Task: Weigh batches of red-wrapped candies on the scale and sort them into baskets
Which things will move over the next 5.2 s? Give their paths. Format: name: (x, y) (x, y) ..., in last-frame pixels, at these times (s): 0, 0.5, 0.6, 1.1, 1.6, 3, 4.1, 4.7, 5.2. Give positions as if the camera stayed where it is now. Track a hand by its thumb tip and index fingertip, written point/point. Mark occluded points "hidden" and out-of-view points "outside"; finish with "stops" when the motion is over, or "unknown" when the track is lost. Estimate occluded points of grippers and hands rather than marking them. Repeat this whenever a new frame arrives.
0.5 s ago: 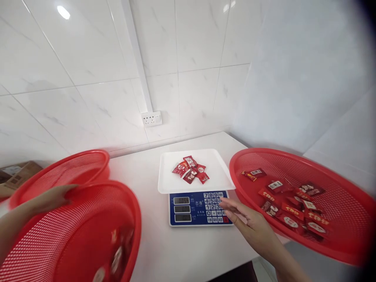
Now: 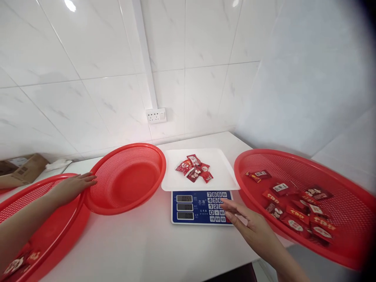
small bunch of red candies: (189, 171) (189, 171) (189, 171) (191, 173) (192, 172) (136, 173) (150, 198) (152, 193) (140, 185)
right hand: (226, 211)/(219, 200) (226, 215)/(219, 203) (225, 213)/(218, 201) (207, 179)/(202, 169) (211, 172)/(205, 169) (212, 174)/(206, 170) (228, 245)/(218, 229) (227, 261)/(215, 254) (225, 244)/(216, 236)

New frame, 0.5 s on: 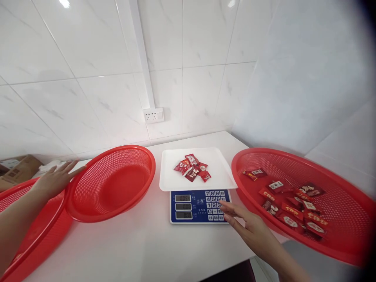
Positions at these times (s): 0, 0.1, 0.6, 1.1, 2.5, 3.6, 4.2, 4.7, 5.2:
small bunch of red candies: (187, 170) (187, 170) (189, 172) (191, 171) (134, 173) (148, 198) (151, 193) (138, 185) hidden
right hand: (224, 214)/(217, 202) (223, 211)/(216, 200) (205, 178)/(200, 169) (209, 171)/(203, 169) (210, 173)/(205, 169) (226, 243)/(216, 228) (225, 259)/(213, 253) (224, 242)/(214, 234) (220, 241)/(213, 231)

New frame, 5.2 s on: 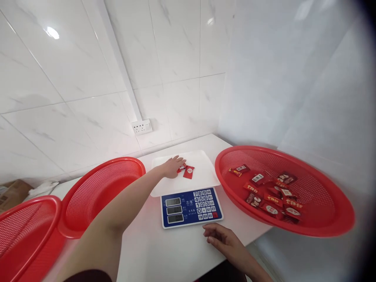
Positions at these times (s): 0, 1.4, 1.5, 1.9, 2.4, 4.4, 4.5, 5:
red plastic basket: (282, 190) (282, 190) (282, 190) (282, 190) (282, 190) (273, 190) (273, 190) (298, 177)
small bunch of red candies: (186, 169) (192, 169) (193, 168) (183, 171) (184, 173) (111, 188) stops
left hand: (177, 172)/(186, 162) (194, 172)/(192, 167) (193, 172)/(191, 167) (183, 175)/(183, 169) (183, 177)/(181, 174) (160, 205)/(160, 188) (161, 205)/(161, 188) (166, 209)/(168, 192)
right hand: (207, 236)/(202, 229) (206, 237)/(201, 231) (206, 238)/(201, 231) (206, 237)/(201, 233) (205, 238)/(201, 233) (332, 209)/(367, 204) (332, 209)/(362, 207) (358, 227)/outside

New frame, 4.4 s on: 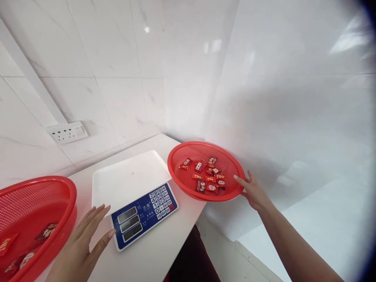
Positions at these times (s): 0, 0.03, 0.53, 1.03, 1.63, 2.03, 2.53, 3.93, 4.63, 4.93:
red plastic basket: (206, 171) (206, 171) (217, 158) (208, 163) (206, 168) stops
handful of red candy packets: (211, 176) (211, 176) (211, 176) (211, 176) (203, 174) (199, 167) (159, 171) (162, 244) (161, 259) (160, 256)
left hand: (108, 229)/(106, 207) (109, 229)/(107, 207) (117, 230)/(118, 208) (120, 231)/(121, 211) (114, 239)/(119, 218) (119, 234)/(123, 215) (141, 185)/(141, 172) (161, 243)/(158, 215) (144, 257)/(152, 233) (142, 256)/(148, 231)
right hand: (232, 172)/(243, 164) (232, 173)/(242, 167) (242, 179)/(249, 171) (229, 173)/(244, 163) (207, 190)/(199, 168) (200, 175)/(200, 171) (157, 172)/(154, 170) (154, 254)/(150, 242) (150, 273)/(151, 265) (151, 252)/(145, 251)

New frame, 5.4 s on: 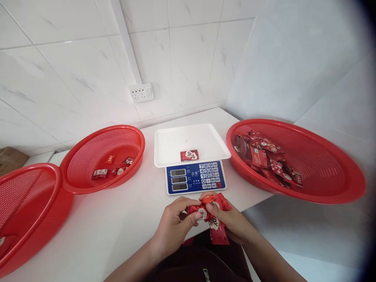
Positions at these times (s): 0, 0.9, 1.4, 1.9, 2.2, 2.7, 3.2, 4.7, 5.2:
handful of red candy packets: (215, 215) (224, 215) (212, 220) (212, 219) (215, 222) (220, 218) stops
small red candy packet: (198, 212) (181, 140) (185, 136) stops
small orange-red candy packet: (207, 199) (214, 197) (197, 207) (191, 208) (191, 209) (180, 153) (193, 172) hidden (168, 145)
left hand: (202, 213)/(204, 205) (178, 153)/(174, 139) (207, 211)/(212, 197) (202, 212)/(204, 208) (200, 212)/(202, 212) (187, 152)/(186, 152) (200, 178)/(198, 166) (182, 152)/(185, 148) (210, 176)/(214, 172)
right hand: (207, 203)/(202, 201) (218, 198)/(209, 196) (198, 212)/(195, 211) (198, 213)/(198, 211) (202, 215)/(202, 218) (209, 204)/(206, 206) (207, 202)/(203, 203) (207, 204)/(204, 203) (208, 207)/(204, 204)

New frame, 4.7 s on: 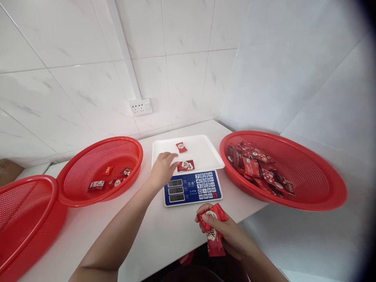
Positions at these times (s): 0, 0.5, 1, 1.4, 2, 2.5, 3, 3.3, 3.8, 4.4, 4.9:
handful of red candy packets: (213, 226) (214, 226) (203, 237) (211, 242) (198, 214) hidden hidden hidden hidden hidden hidden
red candy packet with round label: hidden hidden (197, 220) (180, 166) (174, 162) stops
dark red candy packet with white label: hidden hidden hidden hidden (197, 211) (182, 210) (191, 155) (191, 147) stops
small red and white candy packet: hidden hidden hidden hidden hidden hidden hidden hidden (183, 212) (194, 157) (194, 159)
small orange-red candy packet: hidden hidden hidden hidden hidden hidden hidden (183, 219) (184, 233) (179, 233) (178, 216)
left hand: (178, 163)/(181, 158) (205, 185)/(208, 182) (200, 212)/(198, 217) (175, 166)/(172, 161) (206, 215)/(206, 203) (190, 215)/(183, 203) (176, 210)/(176, 200) (181, 211)/(182, 198) (179, 211)/(188, 208) (180, 220)/(182, 215) (169, 201)/(184, 203)
right hand: (203, 214)/(199, 213) (204, 216)/(200, 214) (192, 230)/(191, 232) (197, 220)/(192, 215) (198, 205)/(190, 197) (188, 206)/(188, 211) (196, 158)/(198, 150) (181, 194)/(176, 185) (185, 216)/(174, 201) (189, 158)/(191, 140) (178, 214)/(173, 219)

